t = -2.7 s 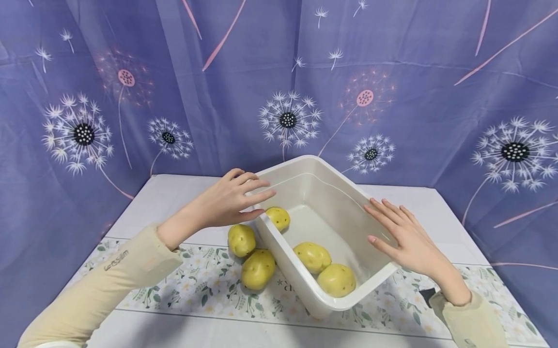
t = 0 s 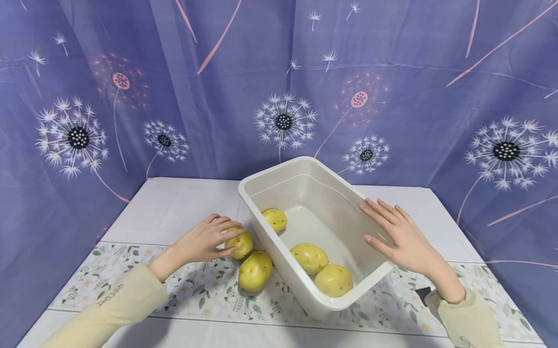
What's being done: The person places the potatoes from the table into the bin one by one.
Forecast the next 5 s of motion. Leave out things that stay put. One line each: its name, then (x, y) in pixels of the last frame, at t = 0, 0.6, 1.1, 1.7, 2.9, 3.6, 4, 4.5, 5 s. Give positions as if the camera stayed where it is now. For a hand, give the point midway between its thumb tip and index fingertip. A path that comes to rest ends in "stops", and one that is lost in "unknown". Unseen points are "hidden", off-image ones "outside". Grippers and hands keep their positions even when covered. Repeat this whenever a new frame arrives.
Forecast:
left hand: (244, 240) (243, 245) (247, 250) (245, 251) (239, 255) stops

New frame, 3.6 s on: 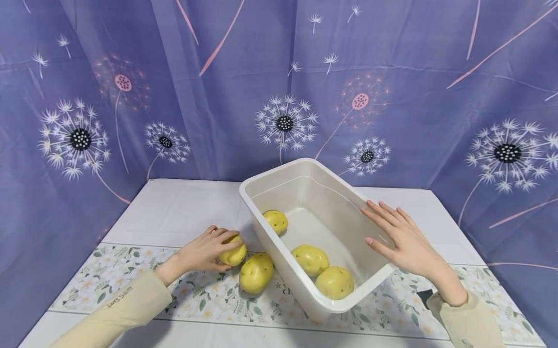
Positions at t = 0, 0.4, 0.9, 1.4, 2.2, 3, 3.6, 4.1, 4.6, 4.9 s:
yellow potato: (232, 250) (231, 250) (230, 250) (231, 250) (231, 244) (235, 233) (241, 225) (246, 216) (257, 206) (263, 199)
left hand: (239, 256) (239, 256) (238, 256) (238, 256) (238, 250) (242, 241) (247, 233) (252, 225) (265, 214) (270, 208)

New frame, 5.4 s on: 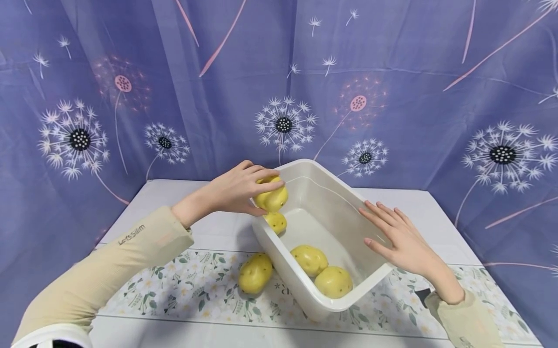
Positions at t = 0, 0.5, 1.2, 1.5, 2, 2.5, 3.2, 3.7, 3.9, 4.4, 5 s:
yellow potato: (270, 193) (280, 188) (289, 182) (295, 180) (302, 177) (307, 174) (308, 174) (307, 176) (306, 178) (302, 200) (304, 241)
left hand: (278, 200) (288, 195) (297, 188) (302, 186) (309, 183) (314, 179) stops

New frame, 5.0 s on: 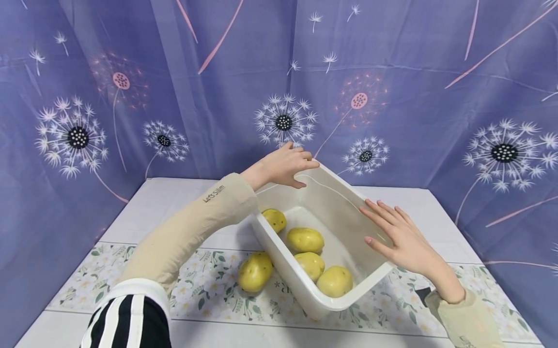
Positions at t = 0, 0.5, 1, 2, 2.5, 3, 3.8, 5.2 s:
left hand: (313, 177) (312, 171) (305, 169) (290, 176) (285, 192) (277, 211) (260, 243) (259, 272)

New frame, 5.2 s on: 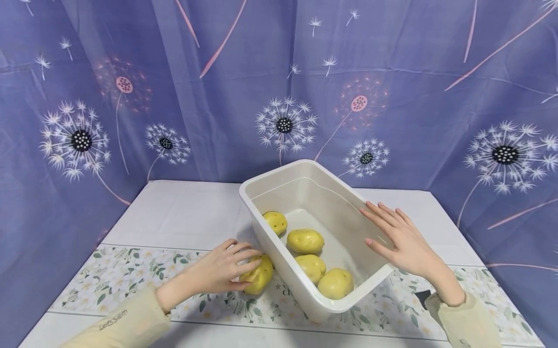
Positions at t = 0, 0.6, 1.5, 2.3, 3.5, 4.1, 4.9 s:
yellow potato: (256, 275) (256, 274) (254, 276) (246, 282) (242, 279) (239, 275) (236, 268)
left hand: (260, 274) (262, 282) (267, 285) (258, 292) (255, 288) (251, 286) (247, 279)

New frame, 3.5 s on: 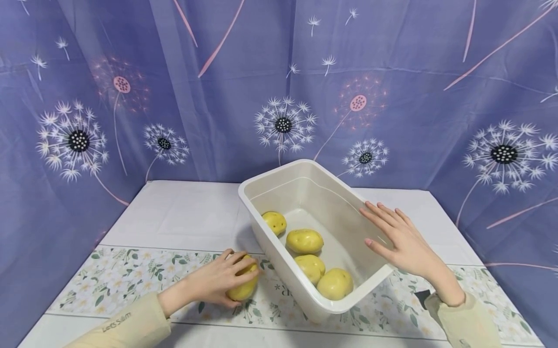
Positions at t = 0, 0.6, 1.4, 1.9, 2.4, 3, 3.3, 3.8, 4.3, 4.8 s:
yellow potato: (242, 279) (238, 276) (235, 269) (234, 260) (232, 249) (243, 231) (251, 221) (260, 208) (269, 196) (279, 185)
left hand: (254, 289) (250, 287) (247, 280) (245, 273) (245, 261) (255, 244) (263, 233) (272, 219) (281, 208) (291, 195)

